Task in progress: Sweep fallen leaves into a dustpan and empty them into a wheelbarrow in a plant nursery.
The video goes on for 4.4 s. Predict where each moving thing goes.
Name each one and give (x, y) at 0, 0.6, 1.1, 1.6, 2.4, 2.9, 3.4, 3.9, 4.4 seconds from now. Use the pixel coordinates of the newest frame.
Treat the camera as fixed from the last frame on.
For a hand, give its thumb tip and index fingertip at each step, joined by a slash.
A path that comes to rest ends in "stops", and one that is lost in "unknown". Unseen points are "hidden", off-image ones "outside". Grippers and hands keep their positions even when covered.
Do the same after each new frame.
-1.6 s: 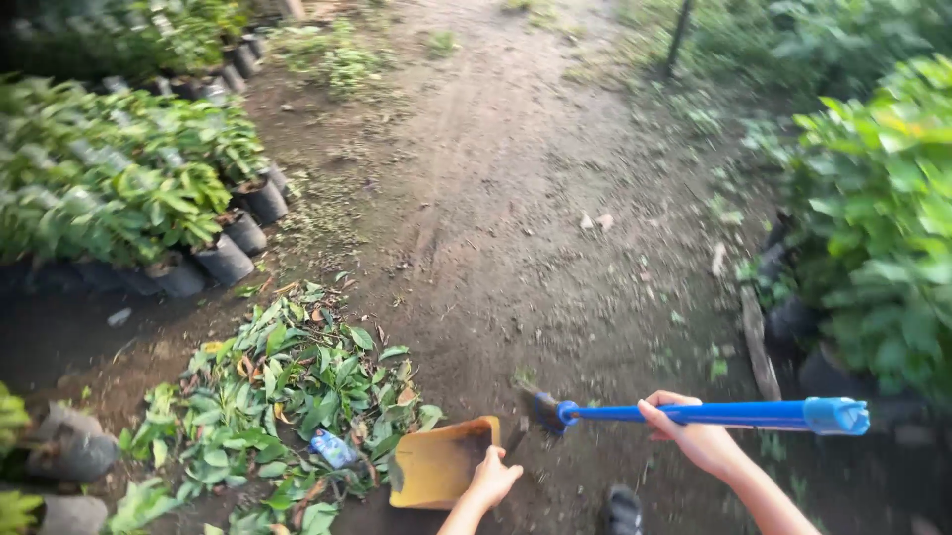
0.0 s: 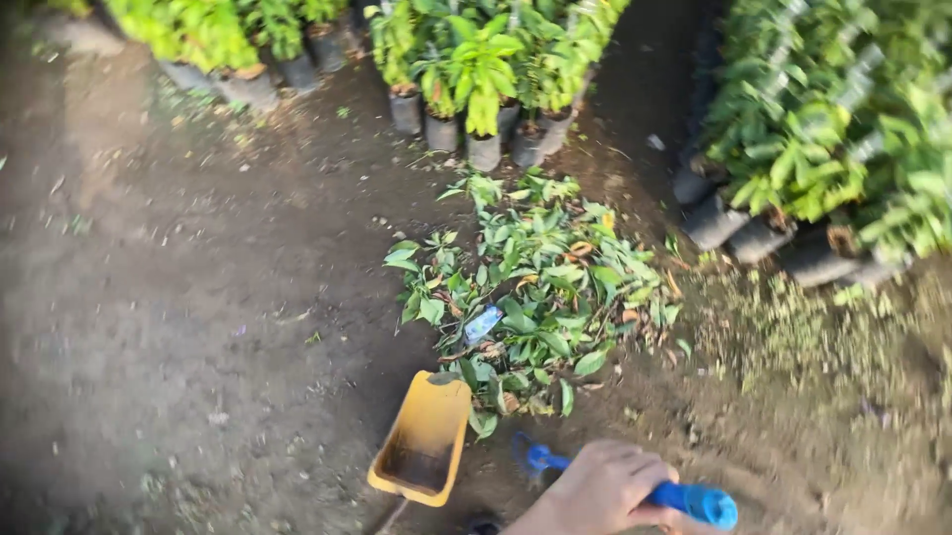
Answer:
yellow long-handled dustpan: (422, 438) (415, 400) (423, 430) (428, 451) (420, 471) (458, 468) (439, 463) (436, 460) (461, 449)
blue-handled broom: hidden (565, 379) (502, 367) (555, 369) (601, 357) (604, 375) (607, 394) (526, 404) (599, 362)
bunch of fallen green leaves: (521, 334) (521, 334) (521, 334) (521, 334) (521, 334) (504, 358) (484, 386) (490, 360) (515, 361)
left hand: (671, 512)/(661, 479) (424, 472)/(390, 475) unknown

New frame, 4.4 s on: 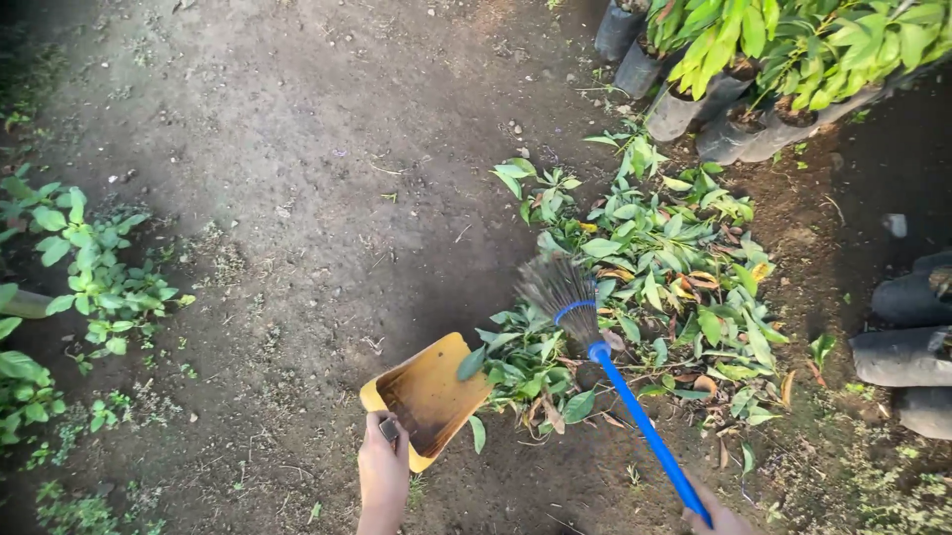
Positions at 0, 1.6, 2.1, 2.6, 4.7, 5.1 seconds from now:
yellow long-handled dustpan: (428, 398) (337, 458) (357, 473) (390, 425) (464, 393) (463, 395)
blue-handled broom: (635, 410) hidden (540, 447) (554, 425) (586, 380) (555, 365)
bunch of fallen green leaves: (538, 354) hidden (555, 301) (555, 301) (489, 356) (479, 369)
left hand: (402, 425)/(388, 418) (288, 505)/(275, 495) (311, 493)/(296, 486) (337, 446)/(323, 437) (412, 451)/(405, 447) (419, 461)/(413, 458)

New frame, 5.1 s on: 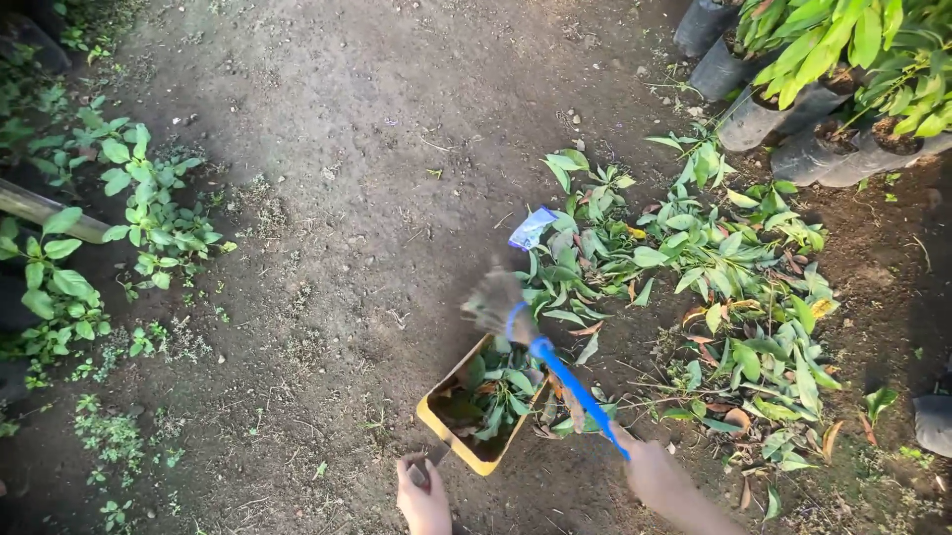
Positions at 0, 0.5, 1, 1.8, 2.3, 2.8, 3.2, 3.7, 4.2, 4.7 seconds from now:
yellow long-handled dustpan: (480, 404) (460, 376) (464, 392) (469, 381) (470, 386) (468, 384) (475, 380) (473, 388) stops
blue-handled broom: (580, 394) (596, 393) (611, 393) (679, 384) (621, 487) (649, 450) (592, 468) (648, 400) (746, 391) (620, 432)
blue and white plastic wrapper: (533, 227) (533, 227) (533, 227) (530, 295) (527, 355) (522, 330) (522, 330) (522, 330) (522, 330) (481, 328)
bunch of fallen green leaves: (503, 383) (505, 373) (506, 363) (506, 363) (503, 367) (504, 362) (505, 373) (511, 380) (511, 368) (486, 386)
left hand: (427, 462)/(421, 457) (413, 407)/(404, 403) (414, 398)/(400, 396) (410, 397)/(393, 387) (415, 403)/(408, 396) (418, 399)/(408, 390) (439, 392)/(430, 386) (444, 397)/(435, 390) (438, 413)/(429, 399) (432, 422)/(423, 413)

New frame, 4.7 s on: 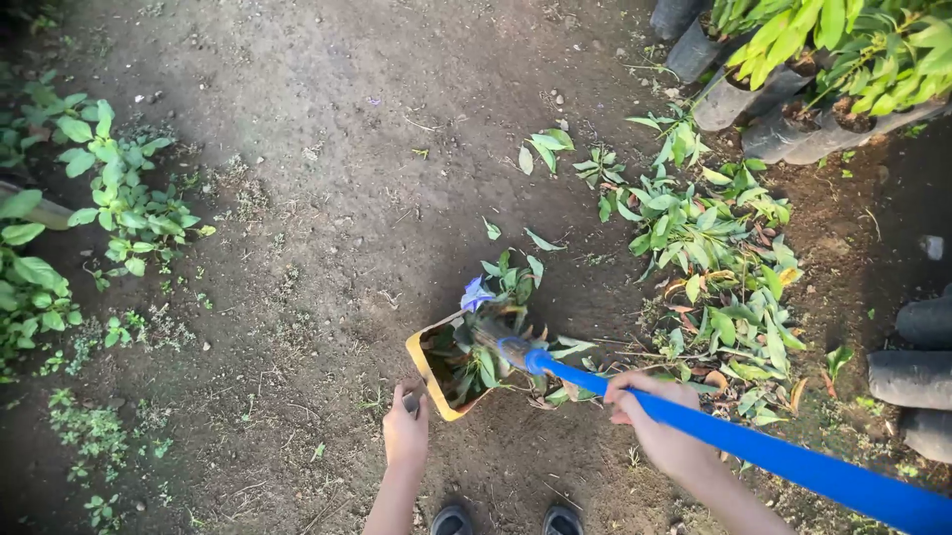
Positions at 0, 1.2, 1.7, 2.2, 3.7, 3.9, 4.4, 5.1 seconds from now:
blue-handled broom: (613, 391) (590, 283) (605, 328) (641, 285) (661, 335) (661, 347) (605, 434) (640, 496)
blue and white plastic wrapper: (476, 294) (461, 310) (543, 337) (598, 356) (598, 356) (598, 356) (598, 356) (592, 362)
bunch of fallen green leaves: (483, 352) (489, 364) (473, 356) (468, 355) (474, 356) (475, 355) (463, 369) (475, 345)
left hand: (426, 396)/(416, 388) (401, 430)/(397, 421) (381, 427)/(386, 416) (365, 416)/(362, 419) (366, 412)/(364, 421) (376, 407)/(374, 412) (382, 399)/(375, 396) (393, 395)/(391, 377)
right hand: (620, 396)/(611, 400) (627, 303)/(618, 304) (607, 350)/(605, 349) (674, 306)/(662, 303) (663, 347)/(661, 330) (657, 373)/(656, 356) (673, 523)/(647, 466) (624, 513)/(630, 512)

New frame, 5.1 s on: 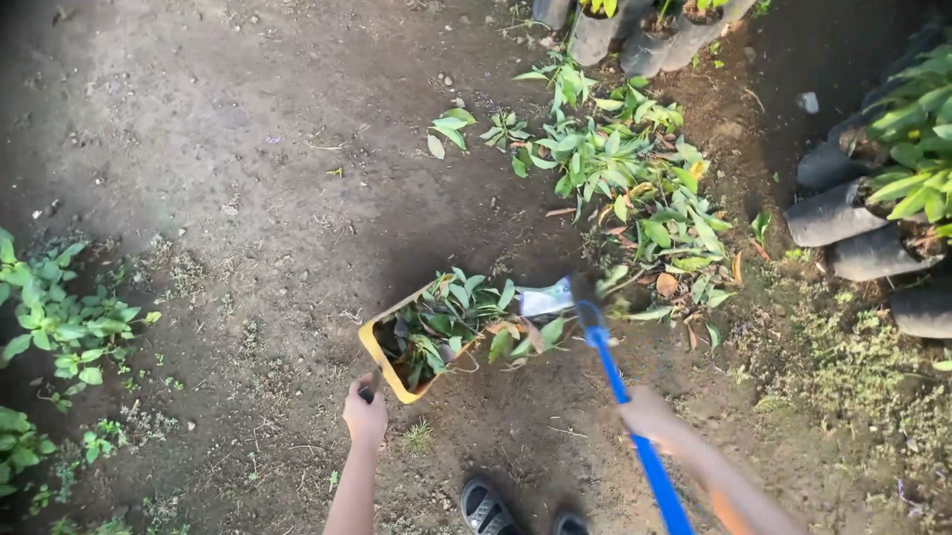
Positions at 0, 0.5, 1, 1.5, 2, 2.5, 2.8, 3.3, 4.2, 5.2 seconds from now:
yellow long-handled dustpan: (421, 336) (425, 348) (417, 355) (369, 396) (315, 400) (280, 429) (261, 442) (264, 448) (341, 417) (340, 415)
blue-handled broom: (620, 394) (645, 378) (642, 455) (614, 464) (594, 444) (543, 479) (507, 486) (537, 496) (613, 378) (542, 373)
blue and white plastic wrapper: (546, 297) (473, 315) (473, 315) (473, 315) (473, 315) (473, 315) (473, 315) (473, 315) (505, 270) hidden
bunch of fallen green leaves: (440, 322) (441, 337) (435, 347) (383, 386) (330, 389) (294, 414) (276, 428) (279, 433) (354, 406) (350, 403)
left hand: (377, 392)/(369, 377) (384, 390)/(371, 373) (346, 393)/(342, 382) (264, 409)/(263, 400) (184, 429)/(183, 418) (109, 474)/(112, 463) (80, 487)/(92, 492) (91, 502)/(101, 493) (220, 442)/(224, 436) (245, 470)/(237, 469)
right hand: (612, 413)/(617, 410) (666, 446)/(659, 416) (654, 478)/(657, 480) outside/(690, 530) outside/(642, 512) (605, 530)/(598, 520) (546, 515)/(546, 509) outside/(589, 522) (648, 448)/(648, 412) (597, 424)/(567, 386)

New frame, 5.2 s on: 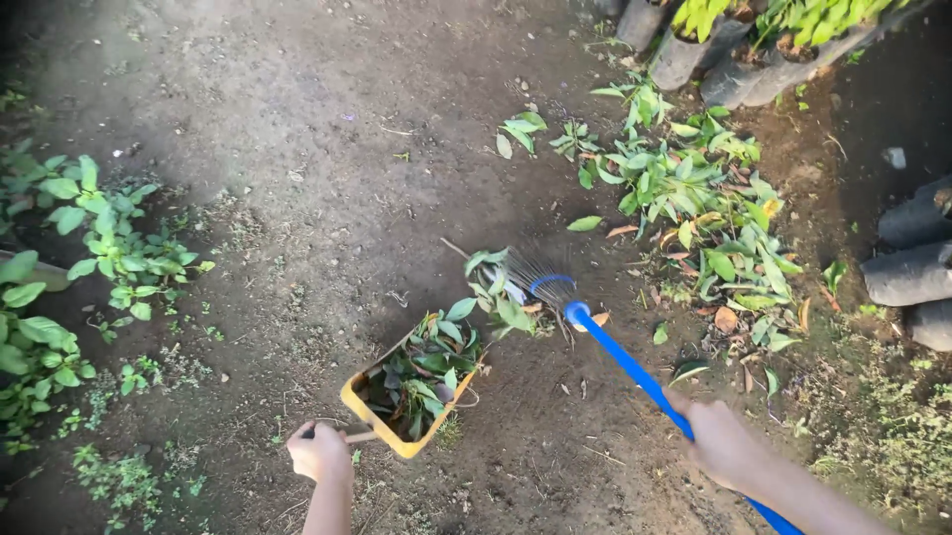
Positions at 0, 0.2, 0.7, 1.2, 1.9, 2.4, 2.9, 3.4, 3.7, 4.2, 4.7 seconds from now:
yellow long-handled dustpan: (412, 385) (409, 395) (409, 387) (411, 395) (416, 386) (411, 375) (422, 384) (424, 393) (410, 388) (342, 288) (286, 194)
blue-handled broom: (632, 369) (583, 358) (596, 361) (528, 338) (669, 322) (587, 431) (617, 347) (581, 317) (570, 291) (445, 116) outside
blue and white plastic wrapper: hidden hidden (540, 275) (540, 275) (540, 275) (448, 324) (423, 344) (401, 355) (390, 348) (315, 248) (263, 161)
bunch of fallen green leaves: (422, 374) (421, 383) (421, 377) (424, 382) (429, 373) (422, 368) (426, 377) (425, 386) (411, 381) (345, 275) (287, 182)
left hand: (322, 422)/(314, 420) (315, 430)/(305, 429) (314, 416)/(301, 419) (309, 417)/(296, 418) (328, 398)/(314, 400) (329, 390)/(311, 390) (359, 413)/(341, 399) (367, 364)/(356, 369) (339, 308)/(327, 329) (228, 209)/(227, 240) (178, 114)/(179, 144)
right hand: (690, 427)/(658, 385) (648, 429)/(617, 379) (661, 424)/(629, 383) (543, 368)/(538, 336) (695, 365)/(690, 341) (645, 507)/(635, 475) (674, 366)/(661, 348) (616, 319)/(629, 304) (608, 289)/(616, 270) (465, 120)/(475, 96) outside

